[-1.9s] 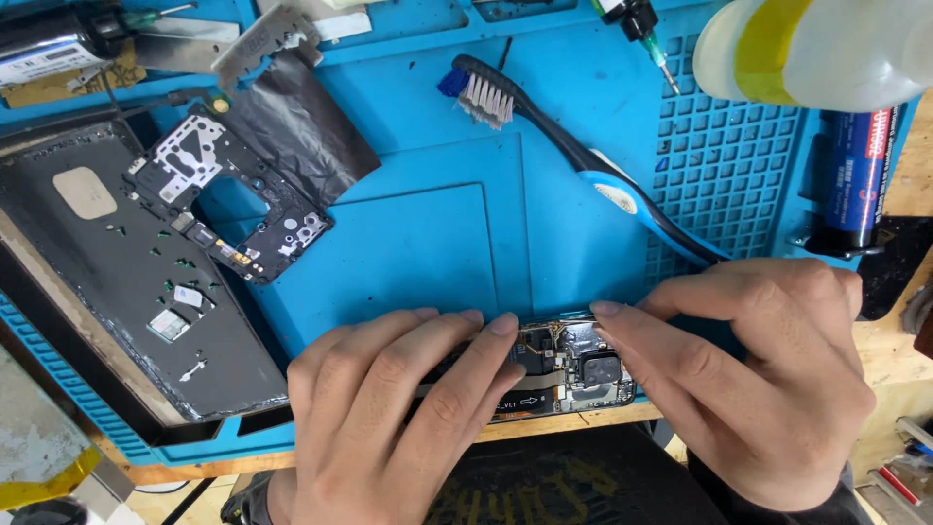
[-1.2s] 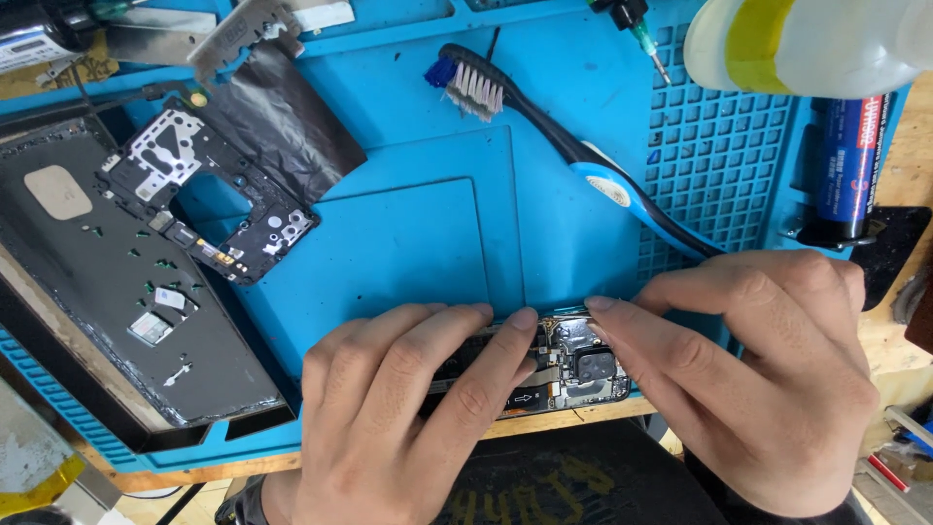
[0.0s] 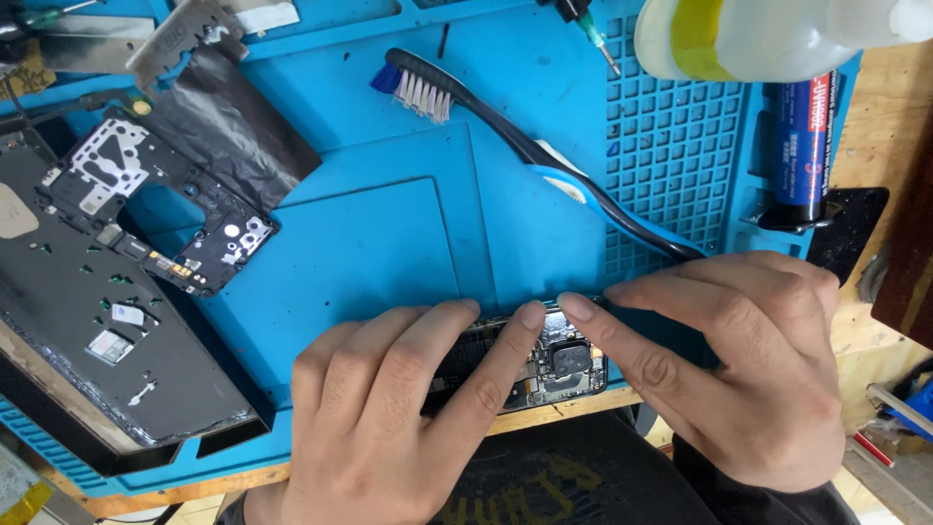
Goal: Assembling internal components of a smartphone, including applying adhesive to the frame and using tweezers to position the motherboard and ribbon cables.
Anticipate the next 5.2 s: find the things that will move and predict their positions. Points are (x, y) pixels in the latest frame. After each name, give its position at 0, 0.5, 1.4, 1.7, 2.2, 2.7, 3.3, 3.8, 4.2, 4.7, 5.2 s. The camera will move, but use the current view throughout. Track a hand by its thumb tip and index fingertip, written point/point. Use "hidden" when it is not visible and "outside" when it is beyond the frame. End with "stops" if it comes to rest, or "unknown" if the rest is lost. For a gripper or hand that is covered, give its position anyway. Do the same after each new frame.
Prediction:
opened smartphone: (458, 365) (451, 368) (444, 377) (449, 374) (454, 374) (456, 373) (463, 376) (468, 380) (478, 381) (483, 377) (472, 368)
left hand: (504, 351)/(537, 310) (501, 349)/(532, 311) (513, 372)/(515, 308) (515, 371)/(519, 309) (497, 360)/(528, 311) (496, 360)/(534, 310) (510, 363)/(548, 319) (520, 365)/(536, 307) (511, 365)/(550, 312) (505, 363)/(554, 311) (518, 360)/(552, 311)
right hand: (582, 322)/(571, 297) (587, 326)/(571, 292) (572, 333)/(555, 303) (582, 327)/(567, 300) (594, 331)/(566, 298) (603, 330)/(572, 297) (615, 329)/(579, 302) (628, 324)/(587, 302) (624, 326)/(588, 300) (641, 356)/(611, 306) (638, 339)/(594, 308)

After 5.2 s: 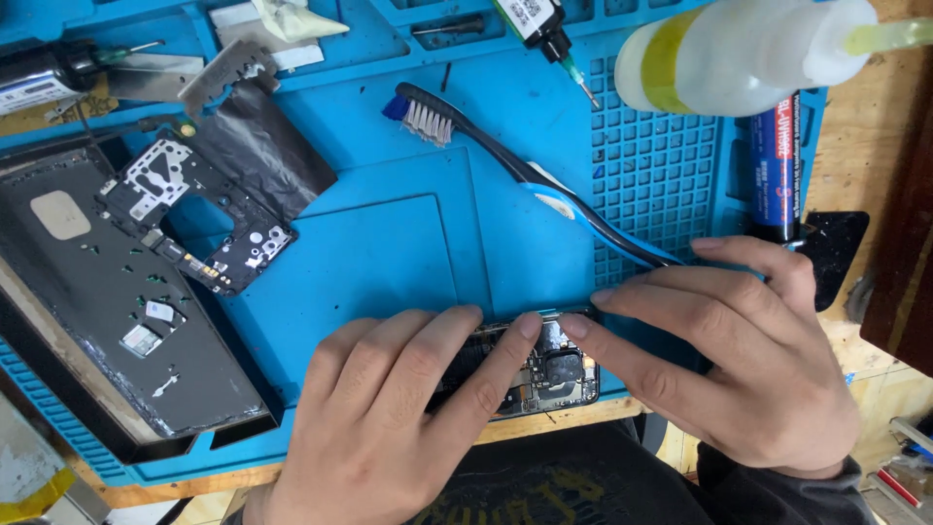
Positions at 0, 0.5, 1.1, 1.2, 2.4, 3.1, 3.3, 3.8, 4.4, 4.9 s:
opened smartphone: (461, 373) (453, 370) (450, 402) (449, 418) outside (476, 507) (454, 452) (436, 391) stops
metal tweezers with amber tape: hidden hidden hidden hidden hidden outside outside (725, 472) (714, 463) (699, 459)
left hand: (502, 367)/(534, 323) (506, 368)/(522, 326) (495, 397)/(508, 344) (492, 425)/(507, 362) outside/(553, 505) (490, 502)/(498, 473) (484, 459)/(483, 411) (484, 425)/(479, 350) (481, 419)/(477, 349) (483, 420)/(474, 344)
right hand: (613, 353)/(572, 322) (586, 346)/(556, 330) (618, 377)/(591, 357) (645, 406)/(627, 382) outside outside (634, 465)/(659, 445) (576, 407)/(580, 361) (579, 415)/(568, 359) (567, 409)/(557, 348)

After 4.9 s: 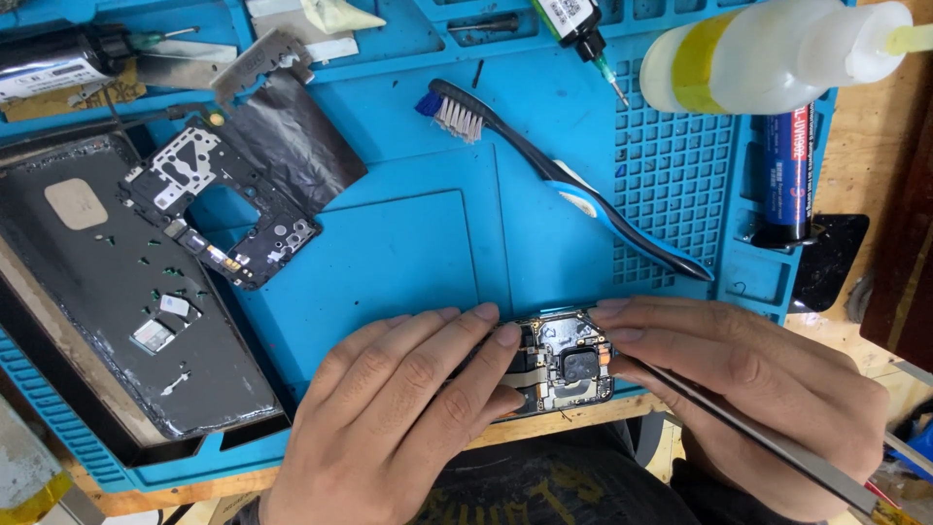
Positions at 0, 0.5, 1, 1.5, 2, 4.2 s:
metal tweezers with amber tape: (758, 435) (741, 469) (775, 435) (778, 402) (881, 524) (440, 248)
tiny thin metal strip: hidden hidden hidden (558, 302) (538, 286) (538, 286)
left hand: (522, 408)/(515, 329) (521, 410)/(515, 331) (511, 406)/(513, 337) (513, 409)/(514, 340) (541, 510)/(533, 466) outside
right hand: (614, 391)/(603, 330) (621, 402)/(606, 352) (630, 382)/(619, 339) (613, 357)/(620, 331) (660, 504)/(662, 452) unknown

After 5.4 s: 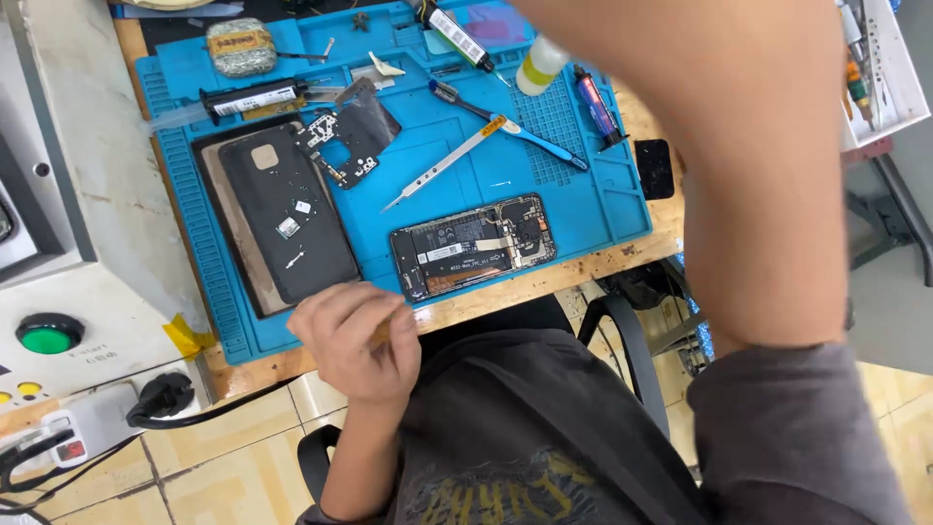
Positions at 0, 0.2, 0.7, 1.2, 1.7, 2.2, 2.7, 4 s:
opened smartphone: (472, 248) (472, 248) (472, 248) (472, 248) (472, 248) (476, 225) (479, 245) (458, 209)
yellow and white glue tube: (556, 239) (605, 324) (594, 300) (626, 207) (600, 200) (598, 197) (592, 195) (569, 198)
small white glue cap: hidden (534, 347) (558, 309) hidden hidden hidden (503, 232) hidden
left hand: (411, 313)/(407, 309) (529, 366)/(488, 315) (572, 318)/(544, 311) (566, 301)/(605, 264) (550, 254)/(545, 256) (500, 203)/(495, 207) (512, 254)/(502, 199) (480, 184)/(481, 200)

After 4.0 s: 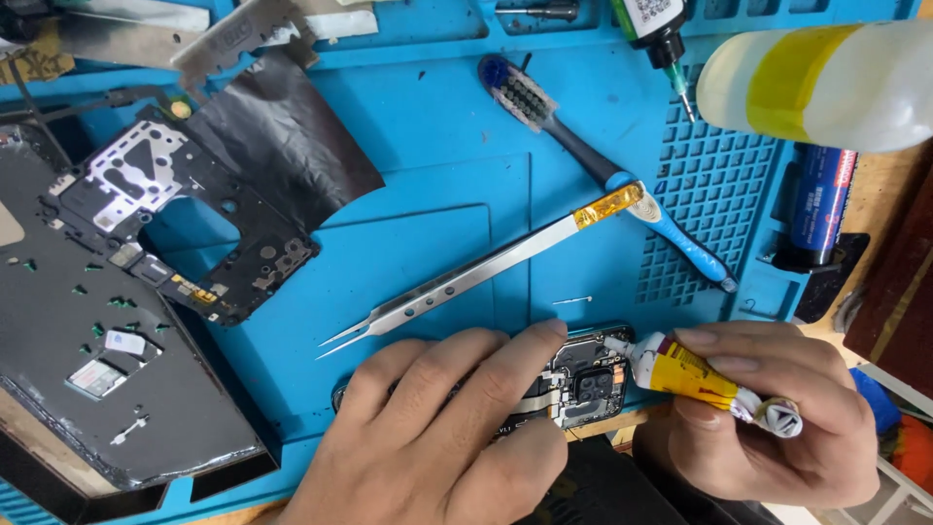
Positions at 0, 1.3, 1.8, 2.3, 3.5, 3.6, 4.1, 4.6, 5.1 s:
yellow and white glue tube: (700, 379) (693, 375) (695, 378) (699, 379) (699, 388) (687, 386) (660, 382) stops
left hand: (567, 463)/(550, 442) (556, 454)/(547, 441) (544, 453)/(548, 437) (547, 455)/(544, 441) (555, 452)/(549, 443) (556, 450)/(550, 442) (556, 461)/(553, 436) (547, 454)/(544, 441) (560, 474)/(548, 438)
right hand: (687, 403)/(733, 363) (680, 399)/(729, 361) (674, 403)/(733, 361) (678, 404)/(730, 360) (682, 430)/(717, 366) (675, 428)/(712, 364) (653, 425)/(695, 361) (660, 422)/(699, 357) (655, 416)/(700, 357)

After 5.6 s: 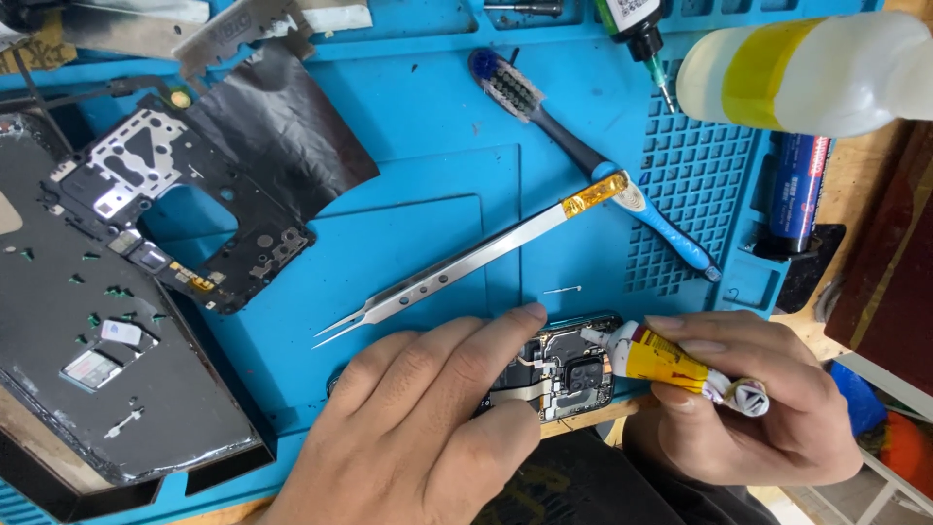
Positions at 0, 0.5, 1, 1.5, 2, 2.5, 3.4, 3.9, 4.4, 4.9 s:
opened smartphone: (477, 381) (475, 381) (479, 379) (485, 384) (485, 399) stops
yellow and white glue tube: (671, 365) (667, 365) (672, 365) (805, 407) outside outside outside outside outside outside
small white glue cap: hidden hidden hidden (507, 515) outside outside outside outside outside outside
left hand: (533, 437)/(527, 426) (529, 426)/(517, 431) (536, 436)/(523, 426) outside/(523, 486) outside outside outside outside outside outside
right hand: (654, 391)/(684, 340) (652, 386)/(688, 342) (656, 384)/(698, 342) (822, 458)/(833, 385) outside outside outside outside outside outside

